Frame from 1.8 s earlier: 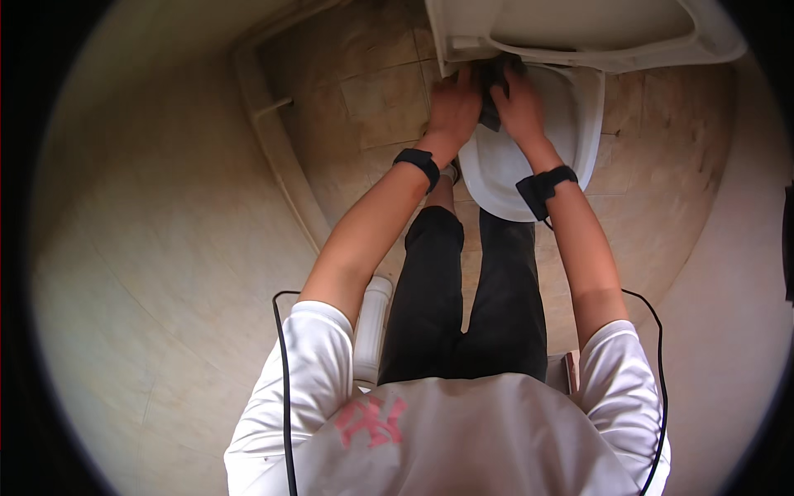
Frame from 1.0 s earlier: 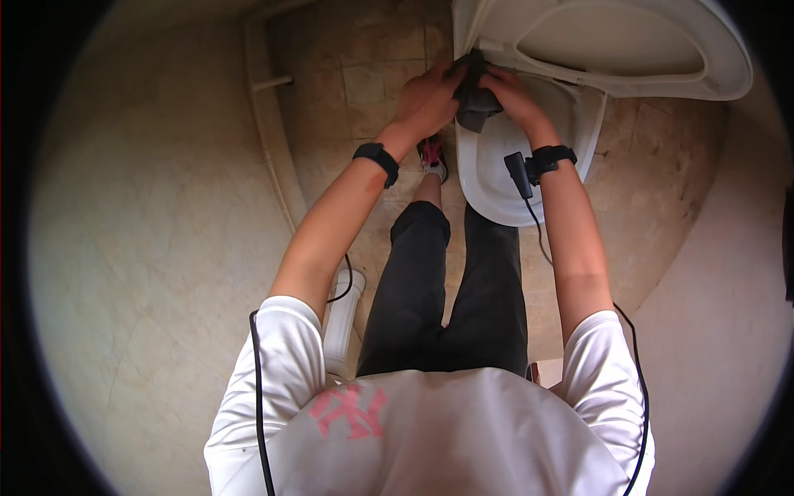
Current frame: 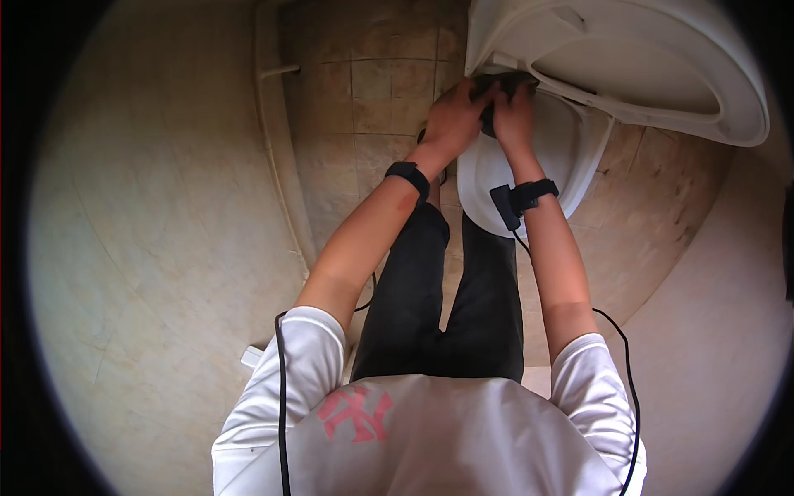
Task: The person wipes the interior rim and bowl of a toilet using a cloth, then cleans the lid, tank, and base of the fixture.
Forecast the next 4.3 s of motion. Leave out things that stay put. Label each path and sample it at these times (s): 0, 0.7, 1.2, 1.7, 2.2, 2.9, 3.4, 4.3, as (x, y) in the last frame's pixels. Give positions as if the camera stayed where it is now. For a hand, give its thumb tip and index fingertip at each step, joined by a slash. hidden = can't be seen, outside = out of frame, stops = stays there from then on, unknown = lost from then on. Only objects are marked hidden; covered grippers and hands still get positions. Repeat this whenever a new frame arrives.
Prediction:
dark gray cloth: (499, 91) (499, 90) (494, 90) (469, 105) (463, 95) (476, 75) (494, 74) (467, 80)
left hand: (474, 113)/(496, 84) (472, 104)/(488, 76) (473, 106)/(490, 82) (451, 126)/(460, 87) (447, 119)/(462, 76) (459, 112)/(475, 76) (474, 109)/(497, 74) (456, 118)/(476, 85)
right hand: (496, 87)/(521, 72) (495, 93)/(522, 63) (494, 92)/(520, 70) (478, 89)/(476, 70) (468, 89)/(474, 57) (478, 90)/(489, 56) (500, 88)/(516, 61) (468, 89)/(489, 71)

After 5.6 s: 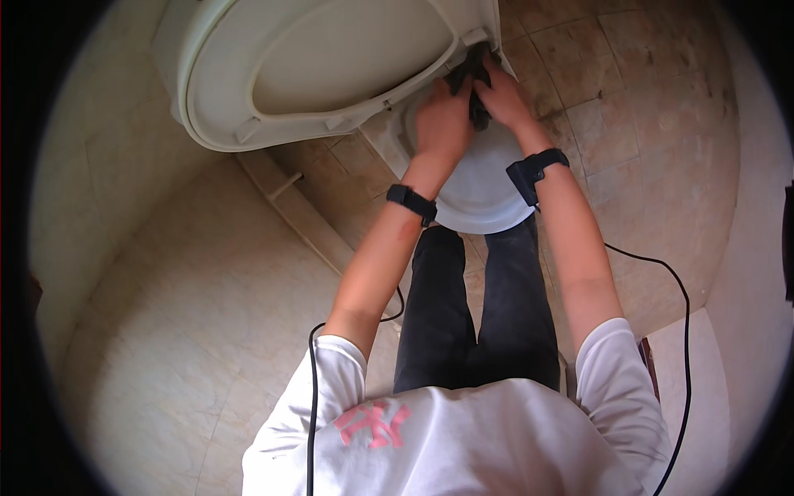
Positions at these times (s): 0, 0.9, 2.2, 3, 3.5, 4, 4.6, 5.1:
dark gray cloth: (474, 79) (481, 29) (502, 60) (494, 63) (503, 116) (482, 77) (476, 68) (482, 78)
left hand: (460, 113)/(470, 76) (489, 93)/(484, 47) (489, 79)/(492, 23) (490, 86)/(482, 34) (485, 144)/(491, 101) (467, 94)/(471, 70) (494, 95)/(472, 59) (489, 90)/(476, 53)
right hand: (473, 76)/(482, 48) (486, 32)/outside (505, 54)/(505, 17) (495, 60)/(490, 19) (507, 120)/(504, 84) (484, 97)/(487, 61) (487, 82)/(479, 60) (494, 77)/(483, 60)

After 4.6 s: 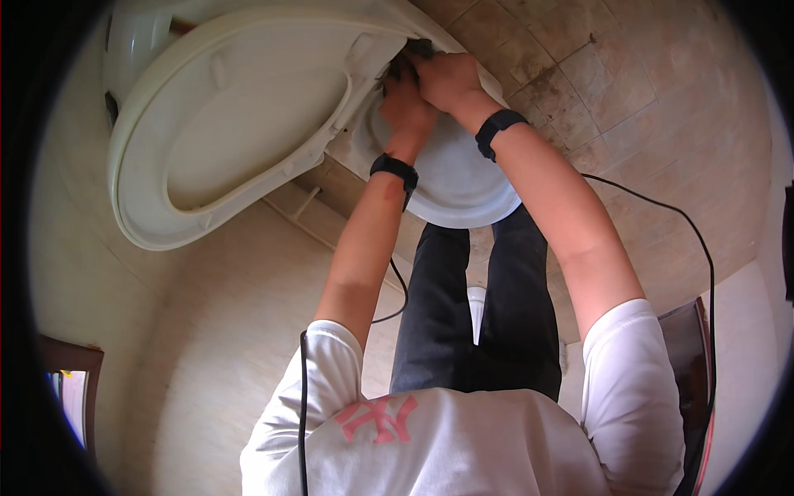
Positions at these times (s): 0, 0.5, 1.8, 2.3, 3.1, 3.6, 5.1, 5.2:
dark gray cloth: (408, 60) (420, 67) (417, 65) (509, 141) (491, 113) (433, 51) (470, 166) (464, 165)
left hand: (440, 81)/(402, 51) (430, 78)/(403, 43) (434, 88)/(397, 50) (498, 171)/(489, 129) (493, 138)/(482, 106) (452, 80)/(425, 51) (467, 197)/(482, 190) (461, 199)/(476, 192)
right hand: (425, 70)/(410, 49) (432, 61)/(416, 46) (438, 70)/(419, 53) (523, 155)/(504, 123) (491, 130)/(493, 101) (441, 62)/(440, 47) (461, 205)/(496, 198) (455, 205)/(492, 197)

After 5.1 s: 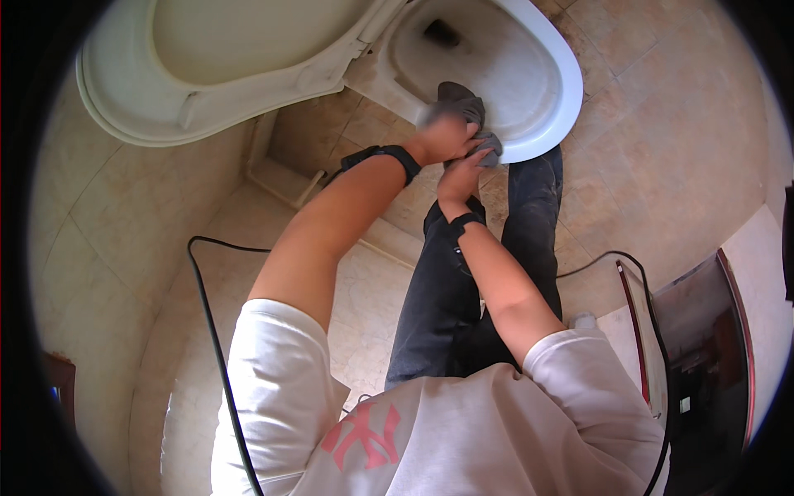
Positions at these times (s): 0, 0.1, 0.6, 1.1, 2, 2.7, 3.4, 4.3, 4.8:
dark gray cloth: (464, 114) (458, 111) (496, 108) (525, 27) (502, 113) (483, 73) (489, 90) (470, 94) (463, 74)
left hand: (464, 141)/(478, 135) (458, 142)/(472, 135) (479, 138)/(486, 93) (528, 45)/(517, 25) (501, 124)/(480, 108) (484, 98)/(464, 60) (484, 93)/(451, 72) (490, 123)/(449, 83) (478, 92)/(447, 77)
right hand: (459, 152)/(492, 143) (453, 150)/(488, 140) (507, 132)/(519, 84) (529, 32)/outside (504, 107)/(489, 83) (500, 86)/(485, 33) (479, 72)/(477, 58) (485, 102)/(459, 68) (477, 81)/(465, 68)

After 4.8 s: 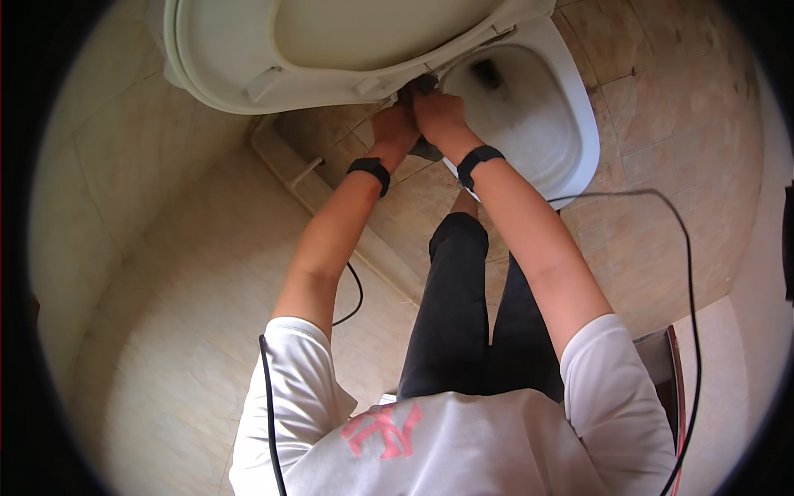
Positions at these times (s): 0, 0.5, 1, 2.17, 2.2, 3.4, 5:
dark gray cloth: (418, 97) (488, 75) (517, 38) (464, 115) (463, 117) (466, 123) (518, 155)
left hand: (425, 111)/(409, 97) (502, 89)/(489, 44) (524, 53)/(517, 28) (454, 115)/(448, 109) (451, 118)/(444, 111) (466, 125)/(453, 91) (505, 162)/(516, 138)
right hand: (423, 103)/(420, 93) (512, 75)/(516, 42) (523, 33)/(514, 16) (458, 101)/(458, 99) (453, 105)/(453, 100) (464, 127)/(465, 96) (508, 177)/(516, 150)

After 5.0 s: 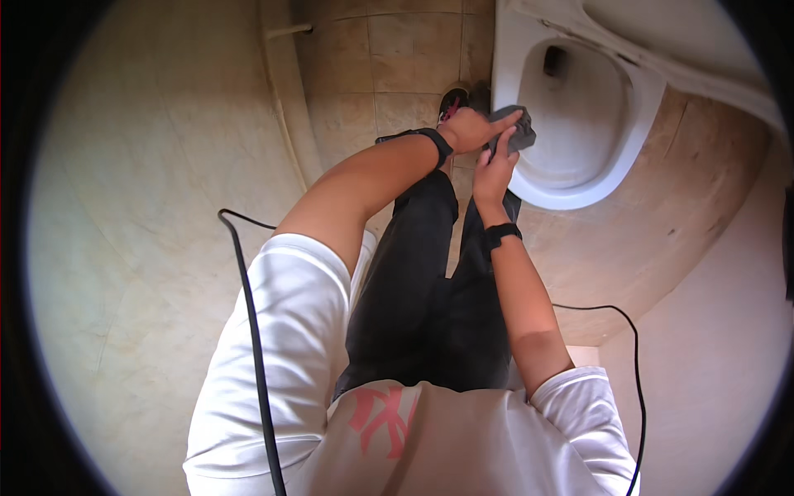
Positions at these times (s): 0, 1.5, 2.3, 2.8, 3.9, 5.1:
dark gray cloth: (511, 128) (674, 179) hidden hidden outside outside
left hand: (489, 128)/(517, 108) (630, 200)/(645, 155) unknown
right hand: (487, 148)/(512, 121) (661, 208)/(690, 165) unknown

